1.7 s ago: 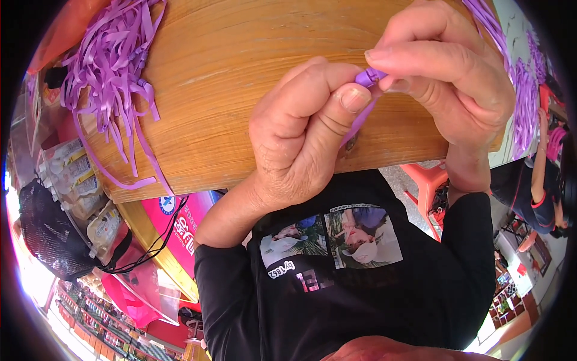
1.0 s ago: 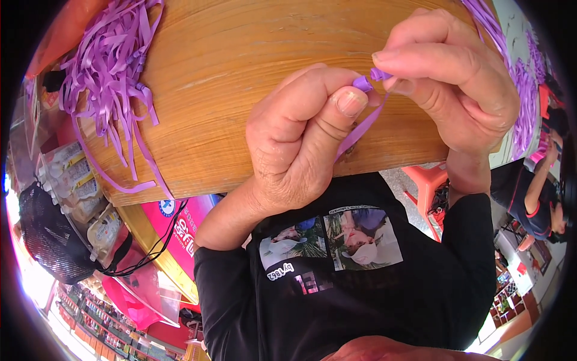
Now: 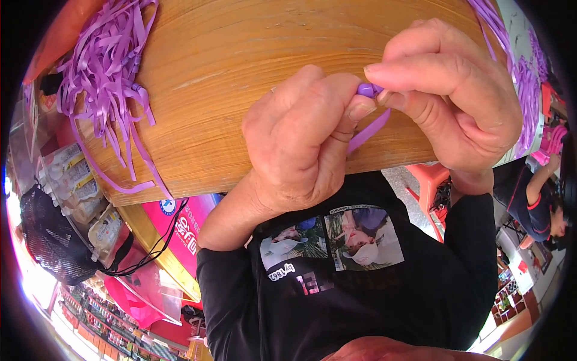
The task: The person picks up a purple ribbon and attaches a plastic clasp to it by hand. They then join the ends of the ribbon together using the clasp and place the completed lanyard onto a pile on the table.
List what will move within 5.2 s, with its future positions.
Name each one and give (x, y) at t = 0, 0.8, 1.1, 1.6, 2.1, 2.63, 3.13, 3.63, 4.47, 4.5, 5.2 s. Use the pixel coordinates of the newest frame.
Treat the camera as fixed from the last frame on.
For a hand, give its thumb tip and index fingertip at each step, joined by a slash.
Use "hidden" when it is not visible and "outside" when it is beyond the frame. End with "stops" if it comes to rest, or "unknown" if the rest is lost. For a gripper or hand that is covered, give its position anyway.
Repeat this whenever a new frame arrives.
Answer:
purple ribbon lanyard with plastic clasp: (373, 128) (372, 133) (381, 120) (379, 131) (377, 128) (383, 131) (378, 132) (363, 135) (353, 108) (349, 95) (370, 104)
left hand: (362, 96)/(365, 87) (370, 115)/(365, 96) (380, 131)/(365, 110) (388, 110)/(381, 95) (375, 99)/(376, 95) (376, 97)/(374, 96) (378, 113)/(369, 96) (360, 132)/(361, 92) (336, 44)/(329, 40) (336, 43)/(328, 38) outside/(360, 1)
right hand: (384, 99)/(382, 72) (394, 116)/(386, 80) (393, 117)/(387, 80) (403, 122)/(392, 74) (393, 107)/(377, 45) (405, 98)/(377, 40) (405, 112)/(393, 74) (395, 120)/(400, 108) (381, 14)/(350, 12) (382, 16)/(351, 8) outside

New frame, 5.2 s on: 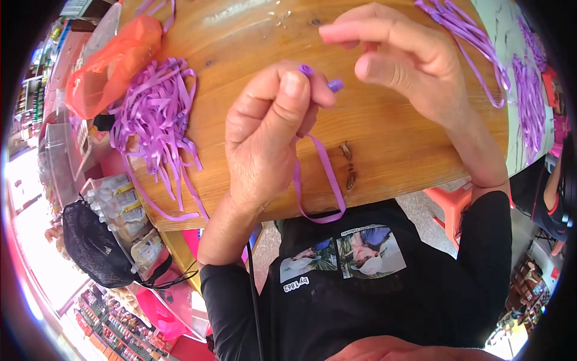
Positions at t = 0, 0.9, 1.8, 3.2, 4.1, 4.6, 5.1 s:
purple ribbon lanyard with plastic clasp: (328, 167) (484, 102) (426, 135) (418, 124) (416, 119) (419, 119) (424, 123)
left hand: (289, 76)/(321, 98) (138, 25)/outside (419, 87)/(417, 84) (412, 76)/(411, 77) (407, 73)/(404, 75) (409, 74)/(402, 86) (411, 85)/(402, 93)

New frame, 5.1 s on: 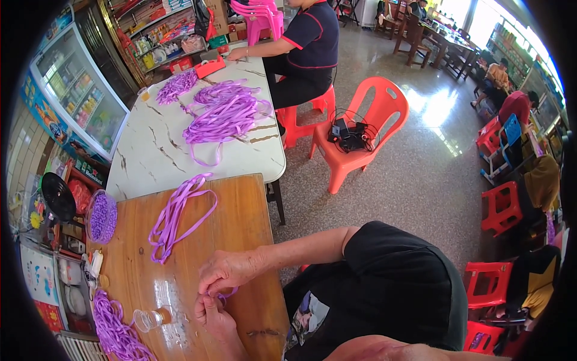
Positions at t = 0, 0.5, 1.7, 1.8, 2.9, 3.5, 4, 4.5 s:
purple ribbon lanyard with plastic clasp: (225, 295) (226, 296) (200, 335) (198, 337) outside outside outside outside
left hand: (207, 298)/(214, 300) (201, 300)/(212, 306) (184, 349)/(193, 352) (184, 345)/(191, 345) outside outside outside outside
right hand: (214, 297)/(209, 294) (215, 300)/(215, 295) (190, 348)/(185, 345) (187, 342)/(181, 341) outside outside outside (174, 338)/(166, 336)

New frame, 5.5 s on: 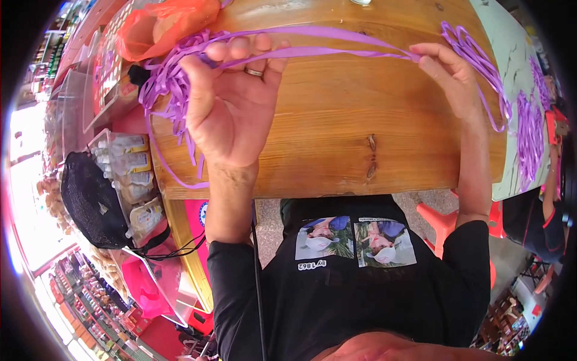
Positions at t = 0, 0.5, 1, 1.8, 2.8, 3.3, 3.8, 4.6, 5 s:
purple ribbon lanyard with plastic clasp: (316, 51) (278, 72) (287, 62) (327, 150) (328, 146) (359, 160) (302, 100) (376, 121) (375, 121)
left hand: (179, 69)/(208, 55) (209, 66)/(247, 43) (234, 64)/(268, 41) (280, 75)/(301, 83) (302, 94)/(296, 78) (274, 96)/(298, 112) (161, 152)/(163, 155) (297, 100)/(269, 72) (356, 62)/(360, 51)
right hand: (425, 58)/(415, 48) (351, 92)/(341, 61) (319, 66)/(326, 60) (321, 97)/(303, 83) (385, 100)/(360, 88) (452, 19)/(453, 36) (440, 8)/(440, 27) (445, 10)/(423, 27) (377, 57)/(364, 32)

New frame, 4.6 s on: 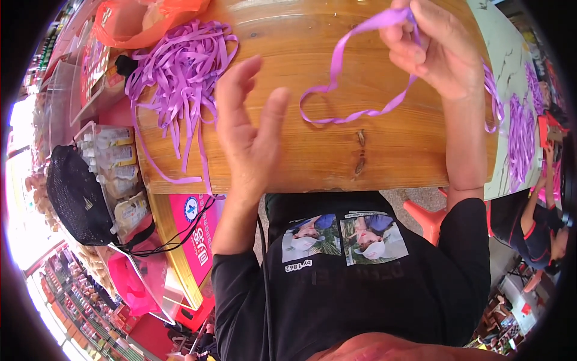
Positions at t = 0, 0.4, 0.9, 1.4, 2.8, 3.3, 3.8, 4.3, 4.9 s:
purple ribbon lanyard with plastic clasp: (361, 114) (359, 114) (344, 127) (294, 144) (168, 136) (240, 99) (289, 50) (266, 61) (288, 82)
left hand: (280, 93)/(253, 66) (340, 54)/(345, 43) (332, 76)/(332, 65) (92, 110)/(108, 100) (57, 132)/(64, 104) (51, 144)/(54, 141) (55, 154)/(59, 154) (75, 140)/(80, 139) (102, 123)/(110, 120)
right hand: (435, 3)/(411, 18) (363, 49)/(350, 23) (366, 80)/(349, 53) (464, 4)/outside (199, 148)/(193, 154) (410, 95)/(403, 99) (457, 54)/(451, 47) (463, 51)/(457, 36) (448, 56)/(443, 41)

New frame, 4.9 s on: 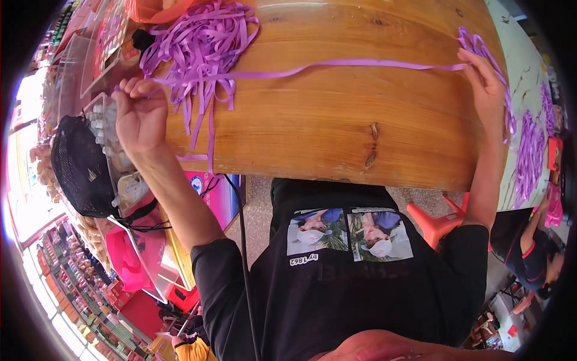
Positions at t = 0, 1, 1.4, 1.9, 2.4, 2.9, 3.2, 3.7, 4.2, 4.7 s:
purple ribbon lanyard with plastic clasp: (311, 65) (306, 68) (311, 65) (211, 86) (286, 67) (334, 36) (350, 51) (396, 56) (391, 53) (386, 56)
left hand: (111, 93)/(119, 90) (103, 115)/(110, 95) (104, 113)/(108, 96) (91, 124)/(96, 103) (86, 146)/(89, 139) (81, 144)/(87, 136) (196, 30)/(216, 30) (376, 47)/(382, 44) (379, 60)/(384, 55) (382, 65)/(381, 59)
right hand: (470, 64)/(467, 48) (157, 100)/(148, 73) (144, 94)/(147, 82) (236, 86)/(234, 87) (457, 60)/(449, 59) (483, 33)/(476, 23) (463, 25)/(451, 2) (416, 59)/(415, 28) (403, 64)/(404, 42) (399, 72)/(396, 46)

